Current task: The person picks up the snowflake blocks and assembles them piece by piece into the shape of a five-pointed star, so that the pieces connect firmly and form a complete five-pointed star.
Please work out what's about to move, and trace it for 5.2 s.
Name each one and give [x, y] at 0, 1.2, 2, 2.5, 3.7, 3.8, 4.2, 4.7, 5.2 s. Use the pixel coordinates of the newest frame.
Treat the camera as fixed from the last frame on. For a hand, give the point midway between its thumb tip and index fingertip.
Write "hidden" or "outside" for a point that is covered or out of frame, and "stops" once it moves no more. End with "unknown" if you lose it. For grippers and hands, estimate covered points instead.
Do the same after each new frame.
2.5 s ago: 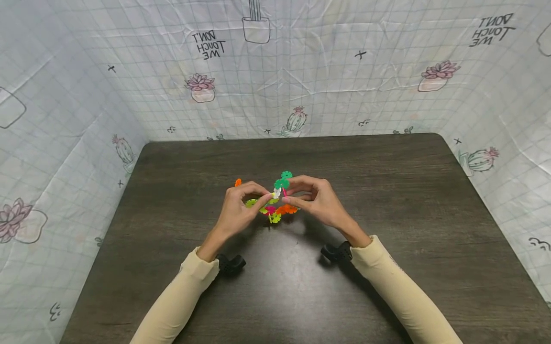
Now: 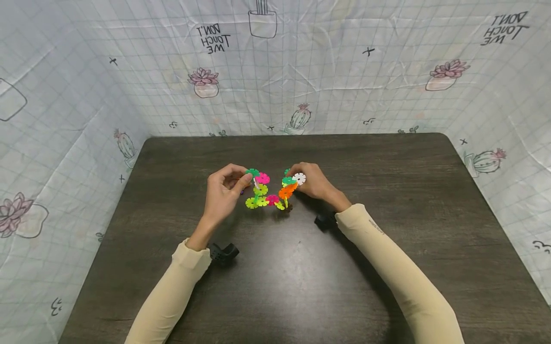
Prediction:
multicolored snowflake block star assembly: [273, 194] [283, 198] stops
yellow snowflake block: [286, 183] [304, 169] [292, 185] stops
left hand: [261, 176] [274, 180] [278, 180] [279, 181] [282, 183] [283, 184] [283, 183] [285, 183] [293, 190]
right hand: [299, 181] [317, 169] [304, 187] [302, 189] stops

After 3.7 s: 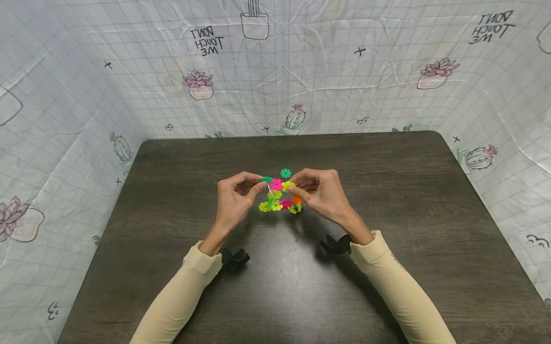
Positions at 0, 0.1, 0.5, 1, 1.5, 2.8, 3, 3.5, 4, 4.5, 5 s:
multicolored snowflake block star assembly: [280, 199] [281, 198] [280, 198] [281, 196] [281, 198] [243, 193] [232, 192] [220, 187] [229, 188] [240, 188] [255, 192]
yellow snowflake block: [288, 185] [289, 184] [287, 183] [289, 183] [287, 187] [242, 181] [231, 178] [217, 173] [228, 174] [238, 174] [253, 178]
purple and orange joined snowflake blocks: hidden hidden hidden hidden [233, 183] [233, 183] [233, 183] [246, 180] [260, 177] [273, 174] [281, 155]
left hand: [276, 182] [277, 183] [277, 181] [280, 181] [287, 188] [244, 182] [232, 180] [217, 175] [228, 174] [239, 174] [254, 178]
right hand: [297, 188] [297, 188] [296, 189] [298, 188] [296, 190] [285, 166] [271, 172] [244, 181] [261, 190] [283, 177] [295, 161]

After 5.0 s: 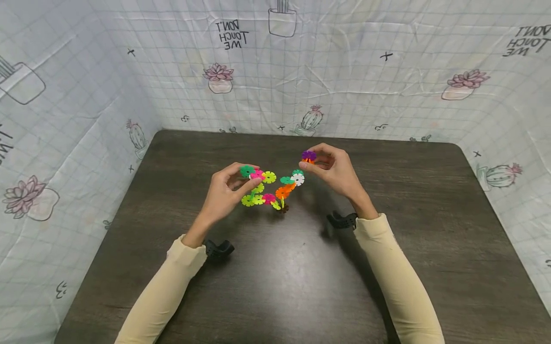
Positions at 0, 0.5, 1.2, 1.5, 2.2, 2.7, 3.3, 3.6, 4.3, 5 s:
multicolored snowflake block star assembly: [269, 192] [279, 196] [277, 198] [276, 198] [278, 198] [276, 200] [277, 200] [277, 200] [276, 202] [278, 207]
yellow snowflake block: [269, 177] [279, 181] [279, 184] [276, 182] [279, 184] [279, 188] [279, 190] [281, 190] [274, 191] [272, 199]
purple and orange joined snowflake blocks: [308, 158] [309, 164] [300, 171] [297, 173] [296, 174] [294, 179] [295, 183] [295, 183] [289, 189] [287, 194]
left hand: [270, 177] [280, 181] [279, 184] [278, 182] [284, 184] [285, 187] [286, 188] [287, 188] [288, 190] [292, 198]
right hand: [312, 163] [310, 168] [303, 176] [301, 177] [301, 178] [298, 184] [299, 188] [297, 188] [305, 184] [306, 179]

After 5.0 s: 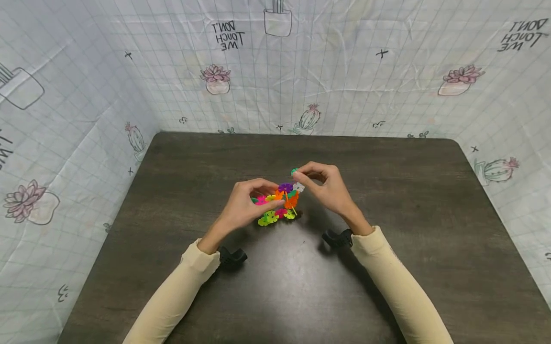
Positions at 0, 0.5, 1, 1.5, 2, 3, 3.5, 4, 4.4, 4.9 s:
yellow snowflake block: [270, 198] [265, 197] [263, 201] [260, 199] [258, 194] hidden hidden hidden hidden hidden
purple and orange joined snowflake blocks: [283, 191] [279, 189] [276, 193] [271, 189] [267, 184] [270, 181] [271, 179] [272, 179] stops
green snowflake block: [294, 172] [296, 173] [299, 176] [304, 180] [298, 177] [287, 191] stops
left hand: [291, 197] [286, 195] [285, 199] [281, 194] [279, 190] [283, 188] [283, 186] [284, 186] stops
right hand: [304, 178] [309, 172] [308, 177] [311, 178] [307, 178] [298, 192] stops

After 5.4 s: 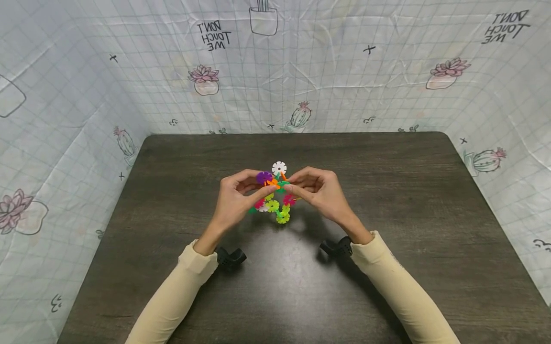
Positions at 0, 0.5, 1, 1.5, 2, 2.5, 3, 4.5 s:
multicolored snowflake block star assembly: [275, 199] [284, 206] [279, 203] [277, 200] [277, 202] [276, 203] [276, 207] [290, 187]
purple and orange joined snowflake blocks: [266, 180] [274, 188] [264, 182] [260, 179] [257, 186] [256, 186] [257, 190] [285, 159]
green snowflake block: [282, 185] [289, 200] [279, 191] [275, 188] [276, 190] [275, 189] [275, 192] [296, 174]
left hand: [282, 184] [288, 194] [279, 186] [275, 183] [282, 190] [283, 191] [284, 194] [273, 180]
right hand: [298, 187] [297, 179] [299, 183] [300, 182] [298, 183] [297, 184] [299, 188] [320, 172]

